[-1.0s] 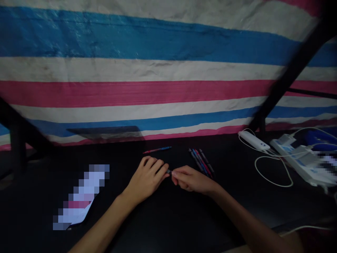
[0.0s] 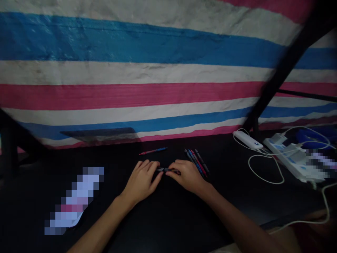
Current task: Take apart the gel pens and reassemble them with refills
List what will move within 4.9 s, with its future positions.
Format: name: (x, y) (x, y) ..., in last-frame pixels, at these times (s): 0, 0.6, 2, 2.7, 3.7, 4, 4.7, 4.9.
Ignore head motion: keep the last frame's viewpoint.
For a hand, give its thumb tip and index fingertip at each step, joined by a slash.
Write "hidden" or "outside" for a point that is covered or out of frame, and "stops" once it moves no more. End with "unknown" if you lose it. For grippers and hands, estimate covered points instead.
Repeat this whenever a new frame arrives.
grey and black gel pen: (164, 170) (168, 162) (166, 157) (165, 155) (169, 162) (168, 163) (168, 164) (169, 167)
left hand: (160, 174)/(160, 170) (154, 165)/(152, 165) (150, 161)/(149, 160) (148, 161)/(146, 157) (155, 167)/(153, 165) (156, 168)/(154, 166) (156, 168)/(154, 166) (156, 168)/(154, 168)
right hand: (167, 174)/(169, 172) (175, 163)/(176, 159) (181, 157)/(182, 150) (188, 150)/(188, 147) (177, 164)/(178, 152) (176, 160)/(175, 156) (175, 163)/(175, 166) (175, 164)/(175, 172)

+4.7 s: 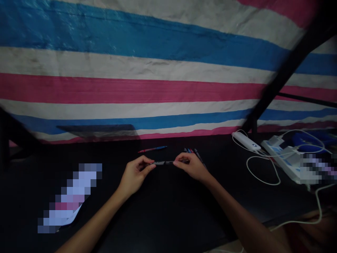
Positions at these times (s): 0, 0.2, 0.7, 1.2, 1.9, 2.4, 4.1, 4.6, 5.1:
grey and black gel pen: (168, 163) (168, 165) (174, 163) (172, 161) (180, 159) (198, 163) (205, 154) (202, 156) (200, 157)
red gel pen with blue grip: (153, 149) (153, 149) (153, 149) (153, 149) (153, 149) (153, 149) (153, 151) (154, 159) (153, 162)
left hand: (156, 166)/(154, 165) (155, 167)/(153, 167) (160, 170)/(160, 180) (162, 173)/(163, 178) (166, 176)/(167, 167) (160, 169)/(160, 167) (151, 162)/(152, 156) (151, 163)/(154, 158) (149, 164)/(154, 162)
right hand: (175, 162)/(175, 165) (175, 163)/(175, 171) (177, 160)/(175, 159) (178, 154)/(177, 158) (187, 149)/(187, 152) (207, 141)/(206, 154) (203, 150)/(202, 147) (201, 153)/(199, 151) (199, 154)/(198, 152)

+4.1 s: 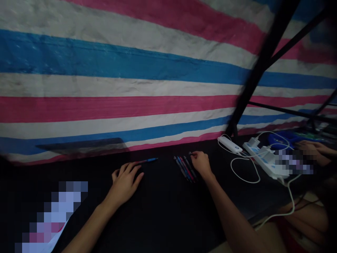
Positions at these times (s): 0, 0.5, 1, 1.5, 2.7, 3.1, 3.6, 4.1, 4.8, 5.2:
red gel pen with blue grip: (143, 162) (144, 170) (143, 173) (145, 169) (151, 170) (154, 173) (154, 171) (153, 173) (155, 175) (156, 178)
left hand: (142, 174)/(143, 168) (141, 175)/(145, 169) (139, 176)/(144, 174) (142, 175)/(146, 170) (143, 175)/(141, 171) (143, 178)/(144, 174) (143, 177)/(143, 173) (142, 177)/(143, 173) (145, 180)/(145, 175) (146, 185)/(142, 188)
right hand: (192, 156)/(191, 154) (190, 159)/(189, 158) (189, 161)/(187, 159) (188, 158)/(186, 157) (166, 170)/(164, 167) (166, 168)/(163, 172) (166, 170)/(164, 170) (165, 172)/(164, 172) (163, 174)/(163, 180) (164, 174)/(165, 180)

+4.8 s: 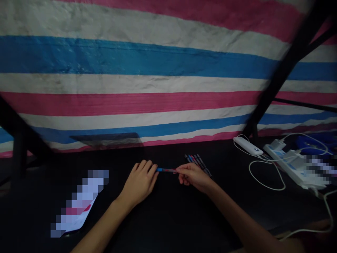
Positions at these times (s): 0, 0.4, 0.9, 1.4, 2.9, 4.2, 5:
red gel pen with blue grip: (168, 170) (169, 173) (169, 172) (164, 179) (168, 167) (168, 166) (167, 162)
left hand: (158, 173)/(159, 169) (160, 178)/(156, 181) (160, 178)/(156, 180) (160, 176)/(155, 180) (154, 171)/(154, 168) (155, 170)/(154, 167) (151, 165)/(151, 167)
right hand: (176, 169)/(176, 176) (177, 170)/(178, 176) (178, 168)/(176, 173) (171, 175)/(170, 187) (181, 164)/(178, 166) (179, 165)/(179, 165) (182, 163)/(182, 158)

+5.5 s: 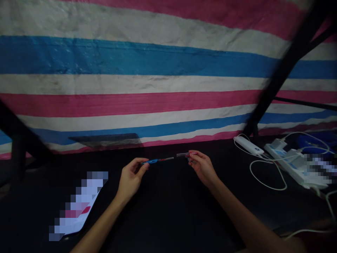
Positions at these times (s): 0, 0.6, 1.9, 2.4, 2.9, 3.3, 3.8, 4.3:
red gel pen with blue grip: (166, 159) (167, 160) (167, 168) (169, 171) (169, 169) stops
left hand: (149, 165)/(148, 161) (150, 166)/(149, 162) (154, 170)/(154, 167) (156, 172)/(157, 169) (155, 170)/(155, 167) stops
right hand: (191, 155)/(190, 152) (189, 156)/(188, 154) (178, 168)/(178, 172) (176, 170)/(176, 173) (175, 175)/(175, 168) (176, 172)/(176, 168) (177, 171)/(176, 166) (179, 164)/(181, 177)

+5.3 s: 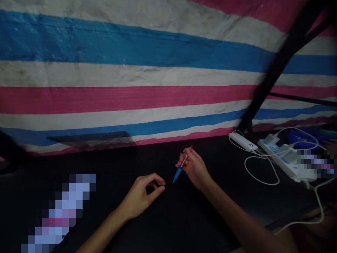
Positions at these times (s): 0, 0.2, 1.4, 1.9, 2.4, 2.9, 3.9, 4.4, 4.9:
red gel pen with blue grip: (182, 165) (195, 160) (198, 166) (189, 165) (182, 161) (182, 163) (158, 168) (153, 171) (155, 171)
bunch of gel pens: (192, 162) (192, 162) (192, 162) (192, 162) (192, 162) (188, 162) (158, 158) (151, 160) (148, 162)
left hand: (163, 186)/(164, 185) (157, 181)/(158, 181) (153, 178)/(155, 181) (153, 178)/(154, 181) (154, 179)/(154, 183) (153, 179)/(154, 183) (147, 178)/(148, 180) (142, 174)/(144, 171) (147, 174)/(150, 165)
right hand: (187, 150)/(185, 152) (204, 143)/(201, 151) (203, 144)/(203, 157) (186, 155)/(184, 151) (180, 161)/(179, 152) (182, 161)/(190, 149) (160, 167)/(159, 154) (162, 160)/(160, 150) (163, 173)/(162, 155)

